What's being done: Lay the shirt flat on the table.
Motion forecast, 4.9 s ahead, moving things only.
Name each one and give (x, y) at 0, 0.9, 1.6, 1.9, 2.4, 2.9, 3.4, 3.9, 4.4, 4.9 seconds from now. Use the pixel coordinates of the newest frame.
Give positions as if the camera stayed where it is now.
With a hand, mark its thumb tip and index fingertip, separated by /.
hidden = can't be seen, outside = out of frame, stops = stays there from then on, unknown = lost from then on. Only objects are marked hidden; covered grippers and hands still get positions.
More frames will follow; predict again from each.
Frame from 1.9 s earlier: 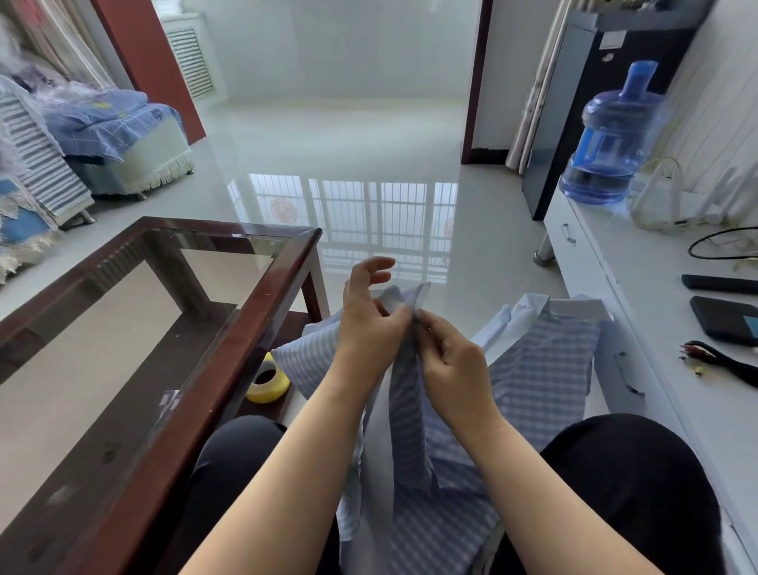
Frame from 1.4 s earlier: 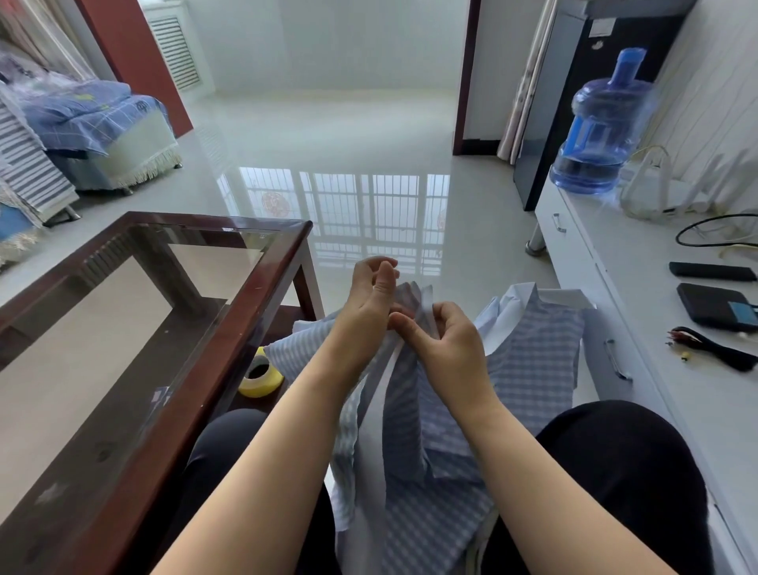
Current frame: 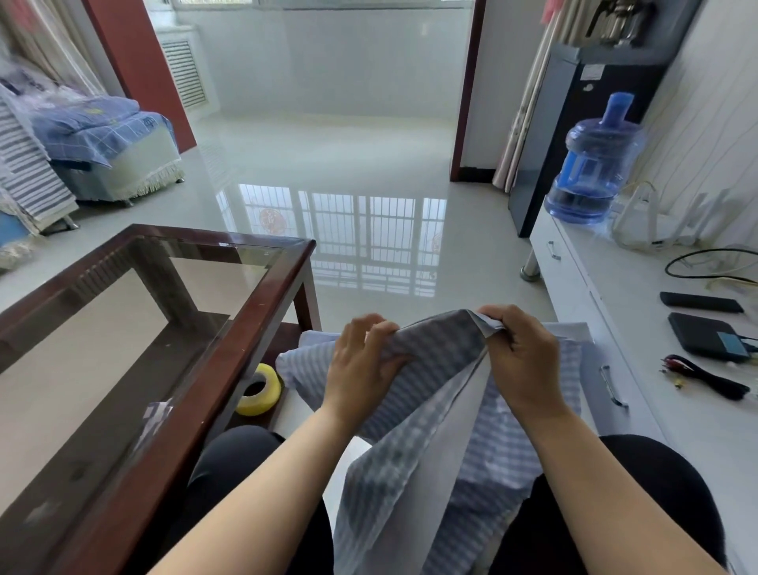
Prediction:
blue checkered shirt: (444, 433) (461, 398) (466, 395) (467, 395) (486, 375) (501, 347) (508, 306) (469, 327) (436, 325) (423, 277)
left hand: (410, 354)/(394, 328) (384, 380)/(370, 326) (393, 376)/(384, 377) (397, 410)/(391, 373) (342, 370)/(343, 375) (385, 312)/(396, 305) (307, 264)/(294, 275) (274, 291)/(279, 277) (264, 192)/(260, 188) (199, 34)/(194, 42)
right hand: (485, 324)/(479, 309) (547, 250)/(541, 249) (547, 251)/(538, 244) (561, 246)/(559, 239) (627, 200)/(625, 198) (680, 144)/(656, 163) (680, 97)/(667, 110) (665, 145)/(663, 144) (675, 183)/(667, 188) (704, 127)/(686, 133)

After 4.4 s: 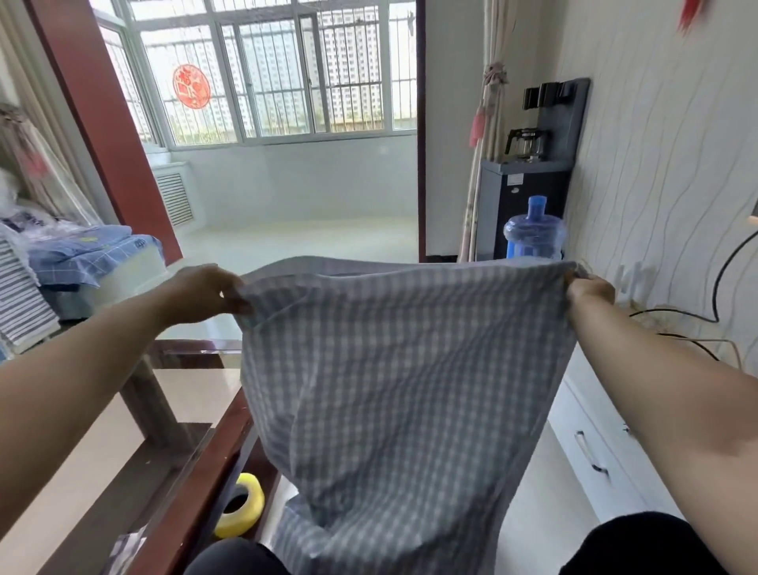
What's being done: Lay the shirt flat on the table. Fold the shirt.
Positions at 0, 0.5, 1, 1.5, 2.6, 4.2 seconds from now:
blue checkered shirt: (403, 409) (384, 366) (402, 378) (390, 392) (408, 397) (29, 442)
left hand: (246, 310)/(243, 306) (200, 208)/(196, 212) (211, 280)/(204, 280) (200, 300)/(183, 304) (257, 343)/(244, 340) outside
right hand: (571, 270)/(569, 274) (574, 233)/(567, 236) (578, 237)/(561, 235) (501, 244)/(498, 264) (491, 232)/(492, 248) (122, 500)/(101, 498)

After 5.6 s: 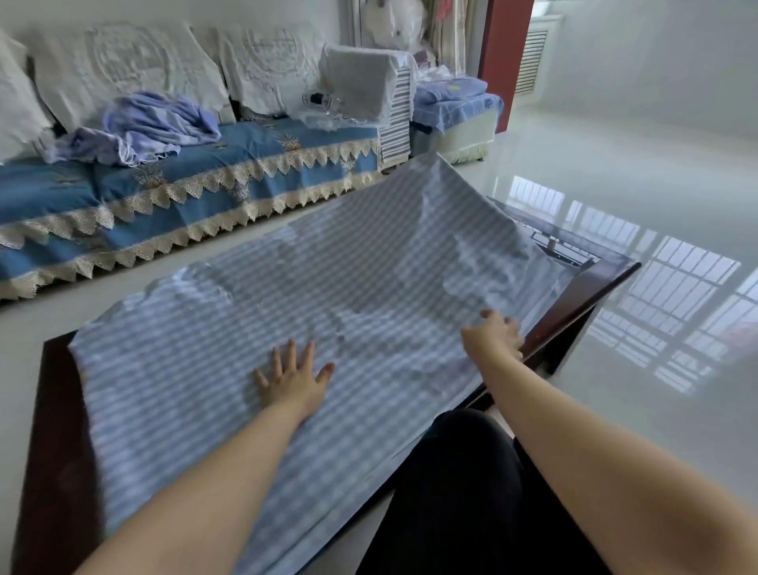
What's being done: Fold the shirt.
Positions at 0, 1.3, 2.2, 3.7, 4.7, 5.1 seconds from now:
blue checkered shirt: (308, 332) (328, 326) (388, 338) (377, 366) (389, 333) (403, 324)
left hand: (332, 361)/(310, 340) (385, 395)/(389, 382) (390, 343)/(367, 325) (455, 391)/(427, 350) (402, 311)/(390, 295) (379, 294)/(367, 288)
right hand: (470, 331)/(485, 315) (527, 303)/(547, 325) (612, 299)/(615, 320) (607, 394)/(616, 400) (577, 275)/(563, 304) (543, 222)/(516, 253)

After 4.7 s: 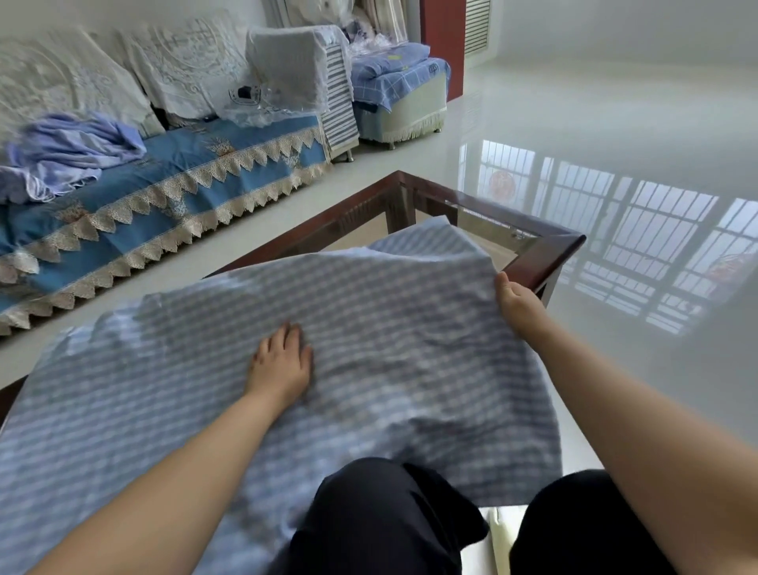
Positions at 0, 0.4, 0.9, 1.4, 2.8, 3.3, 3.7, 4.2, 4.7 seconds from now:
blue checkered shirt: (290, 373) (311, 357) (307, 355) (308, 357) (359, 347) (372, 353) (369, 328) (332, 344) (340, 331)
left hand: (306, 343)/(296, 324) (282, 325)/(275, 316) (282, 320)/(264, 301) (288, 324)/(270, 305) (368, 216)/(385, 169) (399, 181)/(414, 169) (444, 163)/(430, 121) (364, 292)/(343, 273) (322, 248)/(308, 236)
right hand: (497, 272)/(491, 305) (456, 213)/(436, 252) (452, 188)/(444, 217) (447, 208)/(469, 227) (472, 235)/(476, 248) (489, 240)/(490, 232) (458, 194)/(452, 204) (468, 241)/(462, 240) (431, 185)/(435, 198)

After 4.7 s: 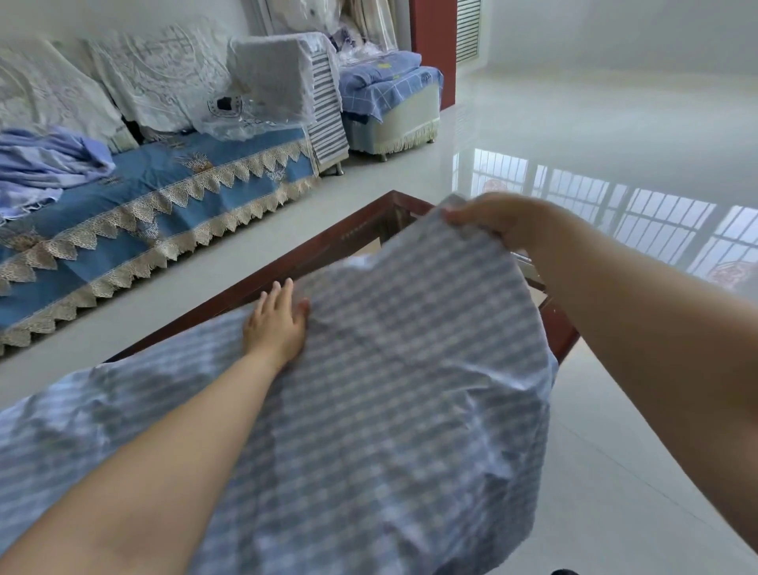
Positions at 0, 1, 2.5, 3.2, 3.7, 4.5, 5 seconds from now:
blue checkered shirt: (326, 409) (322, 438) (309, 451) (298, 428) (299, 426) (289, 434) (238, 508)
left hand: (303, 297)/(286, 279) (341, 330)/(339, 297) (111, 480)/(72, 469) (136, 394)/(99, 389) (46, 388)/(28, 416) (129, 440)/(99, 426) outside
right hand: (440, 220)/(444, 235) (519, 316)/(529, 329) (314, 454)/(342, 397) (252, 428)/(265, 384) (250, 427)/(263, 384) (260, 432)/(269, 387) (372, 506)/(396, 464)

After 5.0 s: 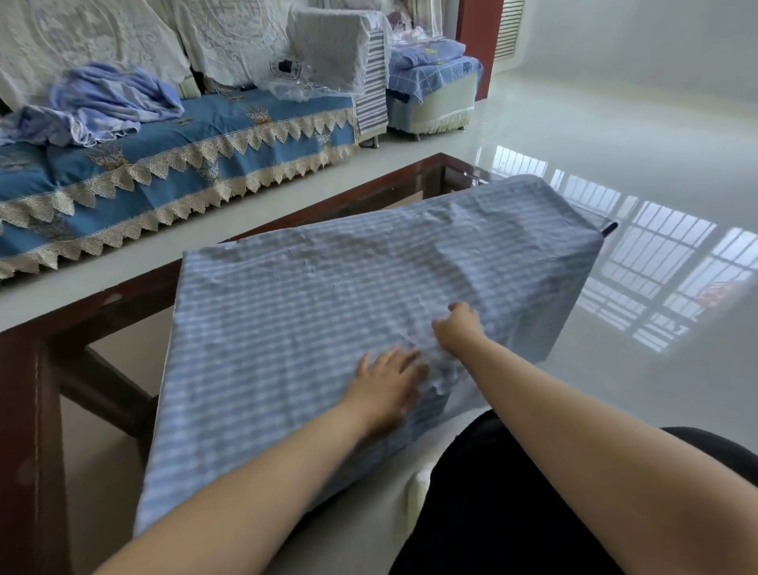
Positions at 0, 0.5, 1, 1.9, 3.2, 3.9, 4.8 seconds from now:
blue checkered shirt: (355, 308) (372, 327) (384, 333) (407, 329) (401, 352) (412, 355) (391, 285)
left hand: (423, 390)/(424, 356) (380, 474)/(424, 440) (375, 477)/(407, 449) (391, 386)/(387, 411) (397, 490)/(415, 443) (332, 382)/(344, 386) (382, 289)/(358, 244)
right hand: (438, 319)/(451, 306) (469, 401)/(448, 427) (473, 419)/(455, 419) (505, 412)/(489, 406) (466, 429)/(450, 427) (586, 322)/(587, 325) (456, 230)/(472, 199)

